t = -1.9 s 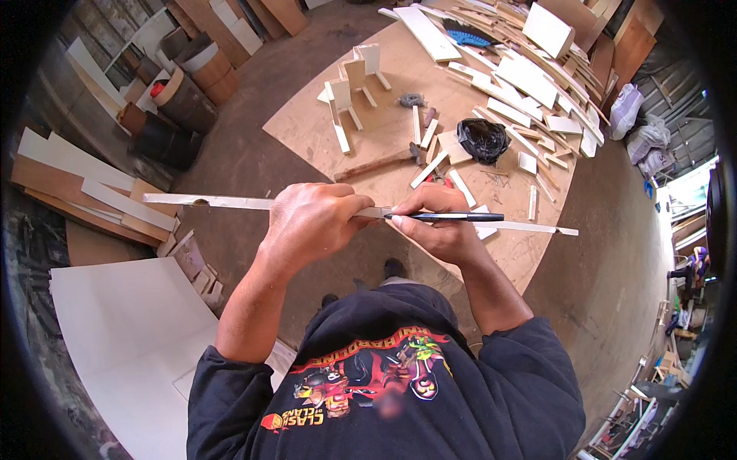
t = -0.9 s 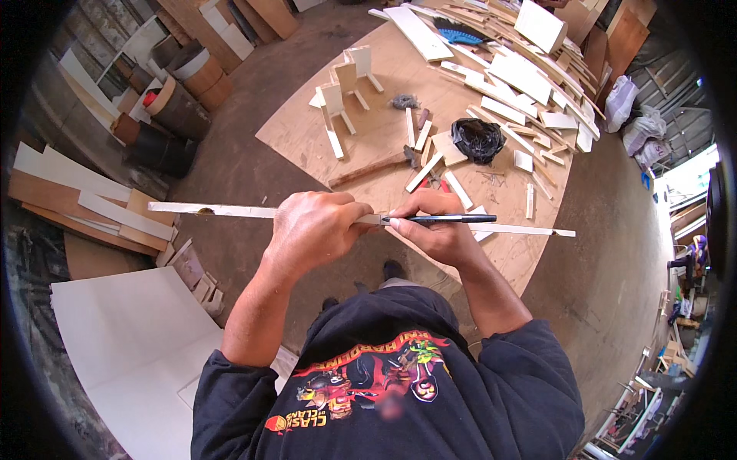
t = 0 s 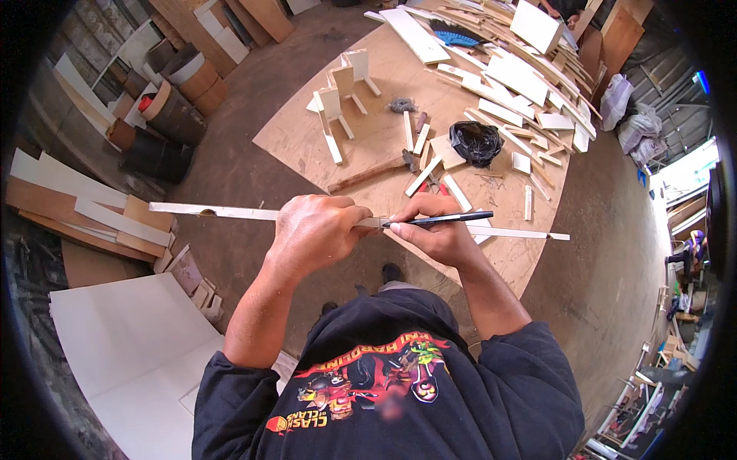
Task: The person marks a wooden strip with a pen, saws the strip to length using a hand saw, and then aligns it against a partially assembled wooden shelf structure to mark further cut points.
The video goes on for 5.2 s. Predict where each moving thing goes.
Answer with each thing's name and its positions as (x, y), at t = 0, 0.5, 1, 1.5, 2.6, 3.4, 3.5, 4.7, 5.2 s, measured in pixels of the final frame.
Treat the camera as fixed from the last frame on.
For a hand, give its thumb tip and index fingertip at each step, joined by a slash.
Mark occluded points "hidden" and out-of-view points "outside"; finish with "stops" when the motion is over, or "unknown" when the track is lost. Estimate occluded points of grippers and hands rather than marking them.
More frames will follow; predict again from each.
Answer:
long notched wooden strip: (371, 222) (369, 221) (368, 220) (367, 214) (322, 182) (217, 220) (208, 227) (239, 205) (322, 183)
black pen: (439, 219) (434, 213) (431, 213) (434, 203) (431, 216) (291, 222) (280, 225) (316, 209) (378, 155)
left hand: (360, 233)/(359, 218) (356, 229)/(353, 221) (354, 231)/(354, 216) (355, 225)/(358, 208) (268, 149)/(306, 156) (166, 208)/(207, 202) (158, 217)/(198, 209) (189, 188)/(229, 187) (283, 151)/(307, 163)
right hand: (396, 229)/(398, 225) (394, 221)/(395, 219) (391, 222)/(391, 219) (395, 204)/(397, 201) (387, 195)/(381, 187) (258, 235)/(253, 229) (249, 240)/(245, 234) (279, 220)/(276, 215) (362, 178)/(372, 193)

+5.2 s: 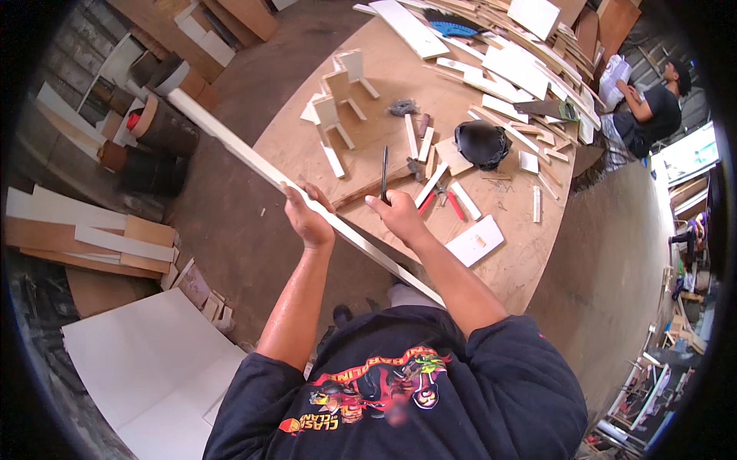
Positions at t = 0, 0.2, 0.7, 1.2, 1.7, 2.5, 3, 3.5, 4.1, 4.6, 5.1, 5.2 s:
long notched wooden strip: (328, 217) (375, 188) (418, 180) (480, 214) (522, 250) (587, 213) (576, 201) (569, 147) (575, 129) (586, 154) (554, 263) (540, 266)
black pen: (385, 176) (416, 176) (434, 161) (434, 161) (434, 161) (434, 161) (434, 161) hidden hidden hidden hidden hidden
hand saw with green handle: (547, 109) (547, 109) (547, 109) (547, 109) (547, 109) (547, 109) (547, 109) (547, 109) (547, 109) (585, 151) (596, 261) (591, 278)
left hand: (283, 188)/(310, 194) (332, 160)/(353, 171) (372, 151)/(387, 163) (434, 175)/(442, 183) (516, 248)/(513, 248) (575, 209)/(565, 210) (563, 198)/(558, 194) (555, 150)/(550, 148) (559, 136)/(554, 134) (566, 165)/(560, 158) (539, 267)/(537, 263) (523, 269)/(523, 265)
right hand: (369, 199)/(380, 213) (401, 193)/(412, 204) (425, 215)/(426, 213) (479, 242)/(483, 230) (510, 263)/(514, 257) (562, 224)/(562, 220) (563, 211)/(561, 211) (561, 148)/(565, 143) (560, 129)/(560, 122) (582, 170)/(583, 174) (584, 285)/(581, 285) (577, 300)/(575, 300)

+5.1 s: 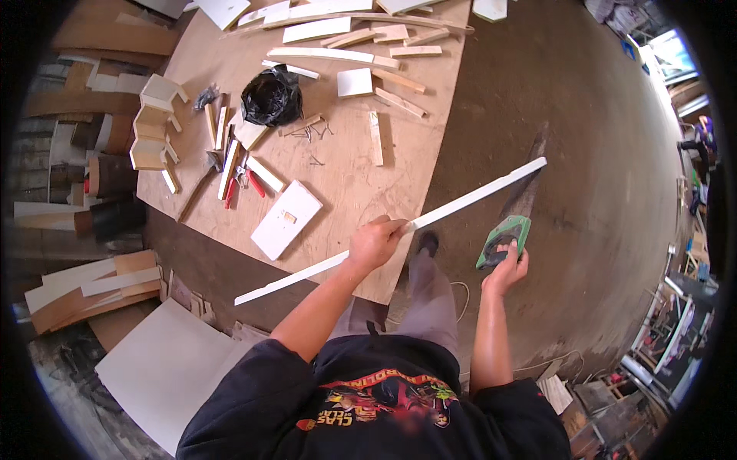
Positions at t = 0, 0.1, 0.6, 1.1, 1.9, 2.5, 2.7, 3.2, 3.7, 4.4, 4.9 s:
long notched wooden strip: (395, 232) (383, 236) (395, 242) (376, 253) (373, 243) (373, 243) (373, 243) (381, 234) (399, 227) (403, 225) (395, 226)
hand saw with green handle: (518, 207) (512, 236) (485, 282) (474, 296) (456, 254) (410, 210) (411, 208) (459, 251) (448, 272) (443, 271) (436, 271)
small white rectangular board: (287, 220) (287, 220) (287, 220) (287, 220) (286, 220) (296, 140) (299, 128) stops
left hand: (403, 229)/(403, 222) (388, 232)/(388, 225) (402, 234)/(403, 223) (367, 253)/(361, 238) (314, 227)/(293, 205) (323, 151)/(305, 120) (332, 142)/(318, 113) (380, 236)/(381, 227) (396, 223)/(404, 217) (421, 201)/(414, 174) (409, 204)/(401, 174)
right hand: (514, 240)/(511, 240) (505, 264)/(503, 263) (472, 318)/(476, 311) (463, 328)/(467, 320) (441, 303)/(447, 295) (396, 268)/(400, 263) (396, 269)/(402, 263) (431, 304)/(438, 297) (422, 325)/(430, 321) (417, 330)/(427, 324) (415, 331)/(426, 324)

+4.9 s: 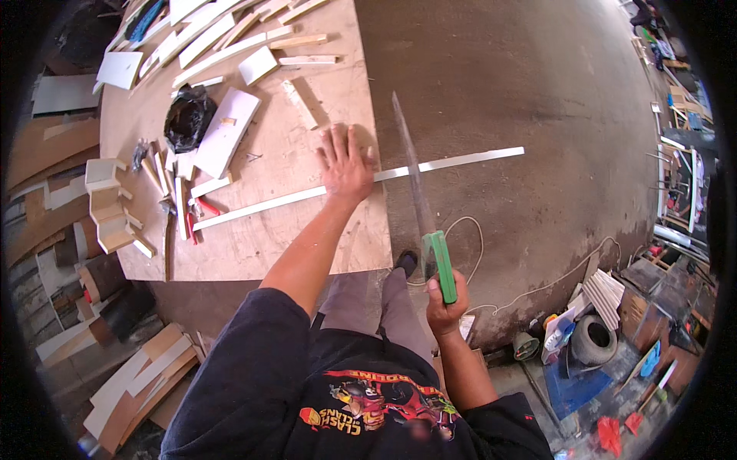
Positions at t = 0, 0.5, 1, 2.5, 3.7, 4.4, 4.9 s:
hand saw with green handle: (421, 207) (412, 208) (400, 214) (390, 211) (391, 213) (392, 213) (389, 204)
right hand: (431, 282)/(439, 270) (420, 282)/(430, 272) (411, 285)/(420, 276) (397, 289)/(410, 272) (396, 293)/(410, 275) (397, 293)/(411, 273) (394, 284)/(408, 265)

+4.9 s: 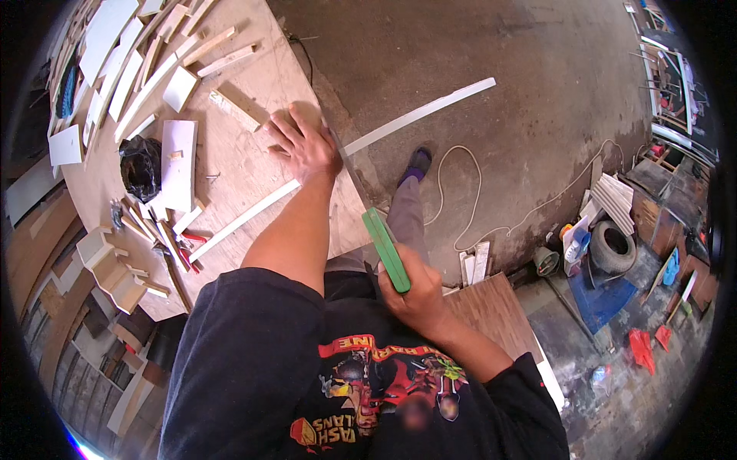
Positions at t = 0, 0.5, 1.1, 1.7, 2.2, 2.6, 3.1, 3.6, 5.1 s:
hand saw with green handle: (354, 189) (354, 186) (355, 188) (358, 198) (355, 190) (355, 186) (357, 191) (355, 188) (353, 171)
right hand: (382, 270)/(391, 248) (383, 267)/(391, 247) (382, 273)/(388, 252) (384, 279)/(394, 259) (383, 270)/(391, 252) (381, 270)/(390, 249) (379, 274)/(390, 256) (373, 274)/(384, 253) (360, 255)/(373, 236)

